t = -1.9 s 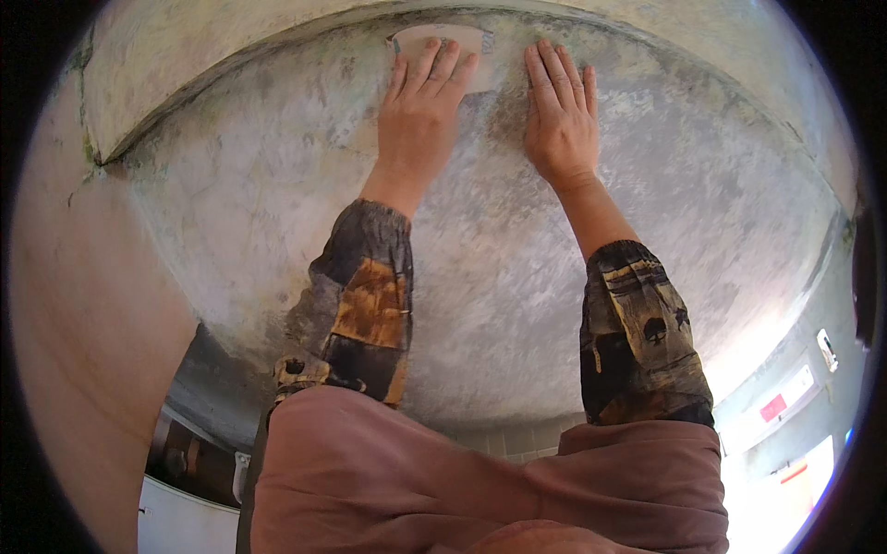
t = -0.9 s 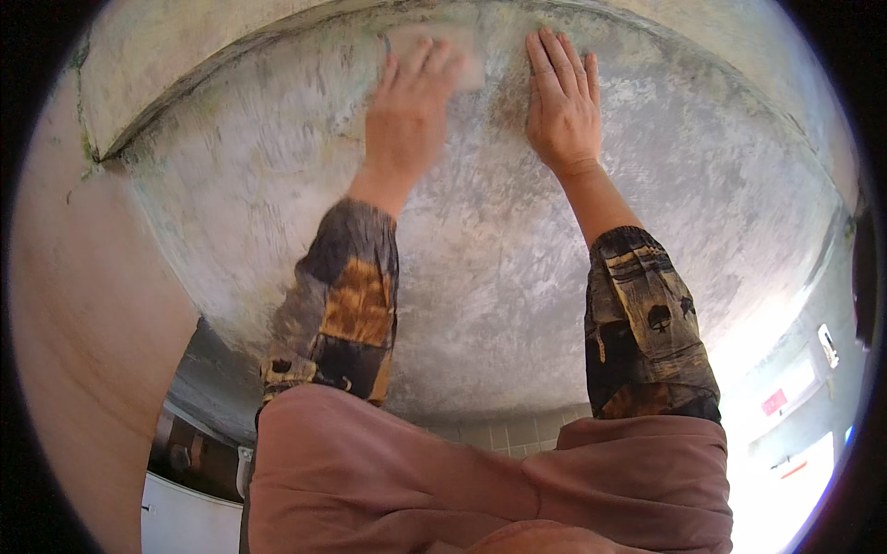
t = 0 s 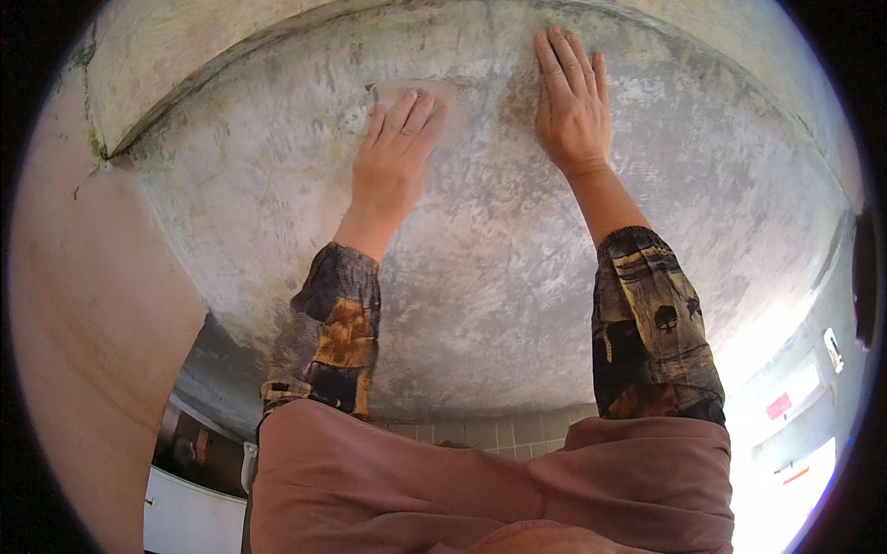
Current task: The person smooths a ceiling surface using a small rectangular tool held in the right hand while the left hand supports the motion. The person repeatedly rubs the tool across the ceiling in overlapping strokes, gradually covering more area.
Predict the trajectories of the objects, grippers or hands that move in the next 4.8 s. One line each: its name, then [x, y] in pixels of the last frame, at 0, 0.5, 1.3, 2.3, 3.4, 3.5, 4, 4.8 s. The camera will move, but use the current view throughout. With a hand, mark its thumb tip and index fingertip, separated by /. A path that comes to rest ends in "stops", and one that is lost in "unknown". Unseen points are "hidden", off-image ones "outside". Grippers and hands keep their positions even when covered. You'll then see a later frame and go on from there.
small rectangular sandpaper sheet: [413, 111] [405, 105] [375, 86] [369, 111] [344, 155] [320, 109] [298, 123] [292, 144]
left hand: [415, 135]/[443, 102] [410, 130]/[432, 96] [384, 116]/[401, 80] [372, 138]/[392, 106] [345, 180]/[362, 147] [332, 145]/[344, 109] [314, 155]/[322, 124] [302, 167]/[311, 129]

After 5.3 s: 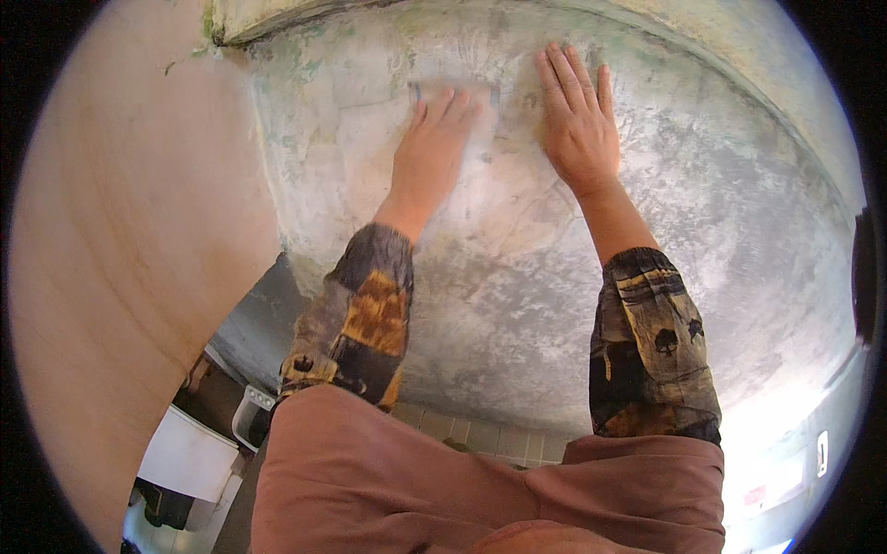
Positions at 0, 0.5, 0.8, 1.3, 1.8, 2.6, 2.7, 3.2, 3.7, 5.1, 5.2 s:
small rectangular sandpaper sheet: [452, 109] [438, 64] [430, 60] [417, 68] [392, 89] [385, 74] [388, 99] [383, 85] [370, 98] [291, 58] [304, 85]
left hand: [454, 135]/[479, 106] [445, 99]/[468, 65] [436, 94]/[457, 62] [425, 98]/[446, 65] [401, 119]/[418, 85] [393, 98]/[411, 68] [393, 117]/[412, 88] [385, 103]/[405, 76] [372, 115]/[390, 85] [301, 84]/[308, 55] [307, 106]/[316, 77]

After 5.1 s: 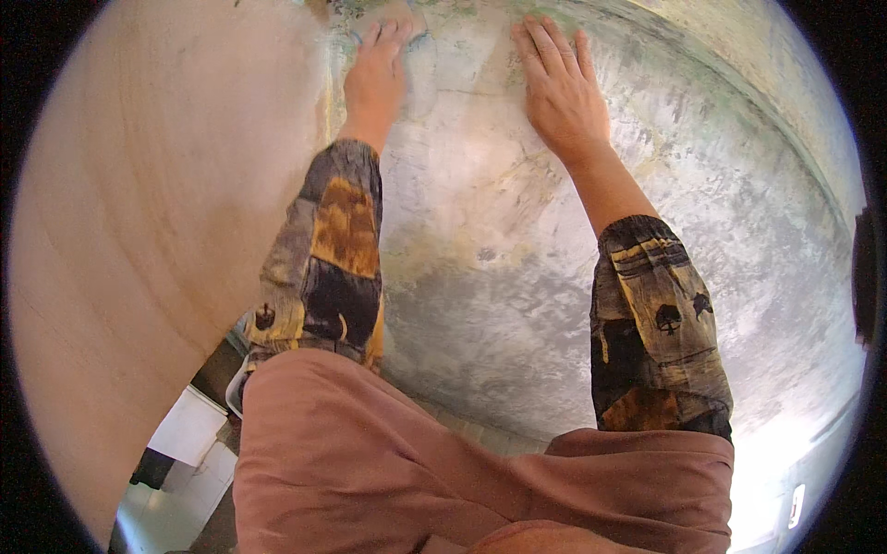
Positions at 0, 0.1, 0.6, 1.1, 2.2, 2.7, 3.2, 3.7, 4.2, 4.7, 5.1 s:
small rectangular sandpaper sheet: [389, 28] [399, 60] [385, 30] [383, 33] [381, 35] [393, 28] [403, 25] [429, 26] [420, 28] [438, 21] [472, 35]
left hand: [395, 58]/[410, 29] [398, 83]/[415, 54] [392, 58]/[406, 29] [387, 54]/[391, 28] [383, 53]/[382, 38] [398, 43]/[400, 37] [404, 45]/[398, 34] [432, 40]/[434, 24] [434, 47]/[429, 32] [458, 41]/[455, 34] [484, 46]/[476, 41]
right hand: [538, 69]/[516, 26] [539, 70]/[516, 25] [541, 74]/[523, 29] [542, 74]/[516, 28] [465, 59]/[438, 27] [469, 55]/[441, 24] [490, 47]/[468, 20] [519, 51]/[498, 20] [516, 41]/[506, 21] [536, 51]/[528, 30] [553, 54]/[541, 32]

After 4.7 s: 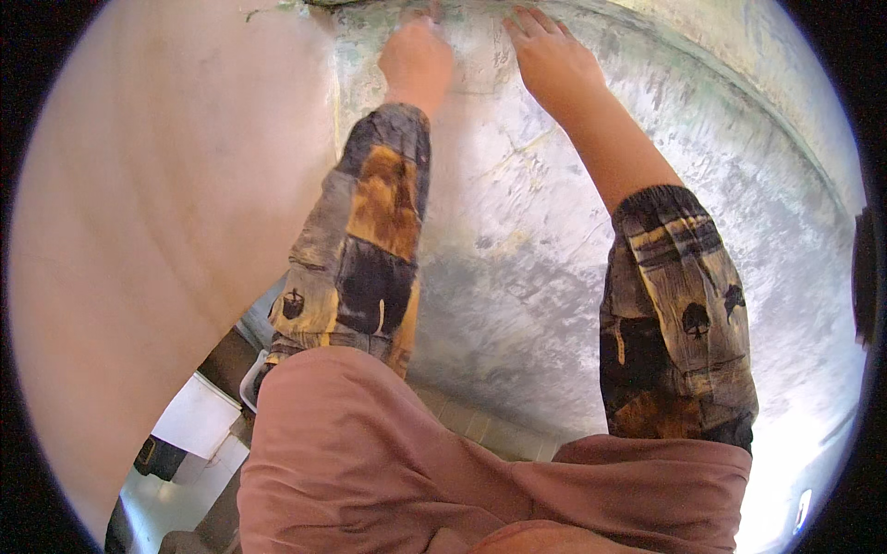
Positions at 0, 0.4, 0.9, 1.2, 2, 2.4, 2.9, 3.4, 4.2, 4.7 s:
small rectangular sandpaper sheet: [420, 21] [453, 32] [433, 30] [465, 59] [397, 59] [379, 65] [357, 69] [347, 64] [344, 90] [376, 118]
left hand: [440, 38]/[437, 32] [465, 43]/[458, 38] [446, 50]/[444, 41] [471, 74]/[477, 51] [410, 79]/[408, 56] [395, 73]/[388, 52] [371, 82]/[372, 65] [359, 83]/[359, 66] [360, 109]/[354, 84] [389, 136]/[386, 108]
right hand: [516, 44]/[508, 24] [533, 46]/[520, 25] [544, 51]/[534, 29] [542, 52]/[533, 24] [548, 54]/[535, 23] [468, 88]/[446, 60] [464, 86]/[444, 59] [464, 85]/[442, 58] [464, 85]/[442, 60] [468, 97]/[447, 69]

